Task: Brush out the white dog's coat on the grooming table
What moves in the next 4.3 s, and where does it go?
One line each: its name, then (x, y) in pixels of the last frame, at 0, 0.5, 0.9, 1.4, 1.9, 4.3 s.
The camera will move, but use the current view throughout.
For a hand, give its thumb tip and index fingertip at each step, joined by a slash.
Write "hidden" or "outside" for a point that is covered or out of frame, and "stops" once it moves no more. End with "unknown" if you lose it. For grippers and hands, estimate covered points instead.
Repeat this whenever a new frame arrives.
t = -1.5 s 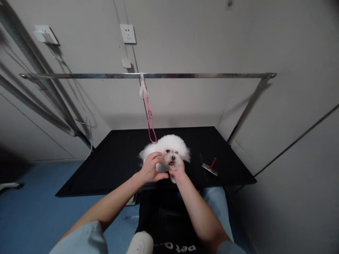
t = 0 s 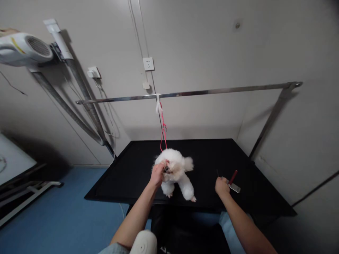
small white dog: (174, 171) (172, 168) (170, 163) (173, 163) (171, 166) (181, 165)
metal grooming comb: (218, 174) (212, 173) (175, 171) (168, 170) (184, 174) (178, 203)
left hand: (165, 162)/(169, 166) (162, 160)/(164, 164) (162, 158)/(163, 162) (158, 156)/(159, 161) (159, 159)/(160, 163) (185, 148)/(185, 149)
right hand: (221, 184)/(218, 181) (216, 185)/(215, 180) (179, 180)/(176, 174) (178, 180)/(174, 172) (184, 183)/(180, 174) (194, 194)/(190, 193)

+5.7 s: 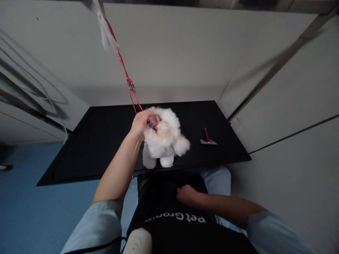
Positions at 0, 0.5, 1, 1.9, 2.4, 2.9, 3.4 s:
metal grooming comb: hidden (170, 174) (169, 174) (168, 174) (166, 150) (160, 155) (155, 160)
left hand: (155, 110)/(157, 119) (158, 116)/(162, 126) (161, 120)/(164, 131) (168, 122)/(171, 129) (177, 128)/(175, 138) (170, 122)/(175, 129) (170, 126)/(171, 134)
right hand: (183, 194)/(183, 197) (182, 186)/(180, 186) (182, 189)/(181, 190) (182, 184)/(180, 184) (179, 166)/(174, 162) (169, 170)/(166, 168) (166, 173)/(164, 171)

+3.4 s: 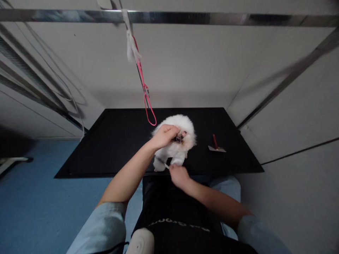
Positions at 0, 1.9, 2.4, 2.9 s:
small white dog: (174, 142) hidden (157, 120) hidden
metal grooming comb: (163, 164) (195, 150) (206, 152) (206, 152)
red-handled slicker brush: (216, 146) (216, 146) (217, 146) (160, 129)
right hand: (173, 178)/(171, 176) (192, 156)/(189, 157) (220, 136)/(221, 141) (166, 140)/(165, 135)

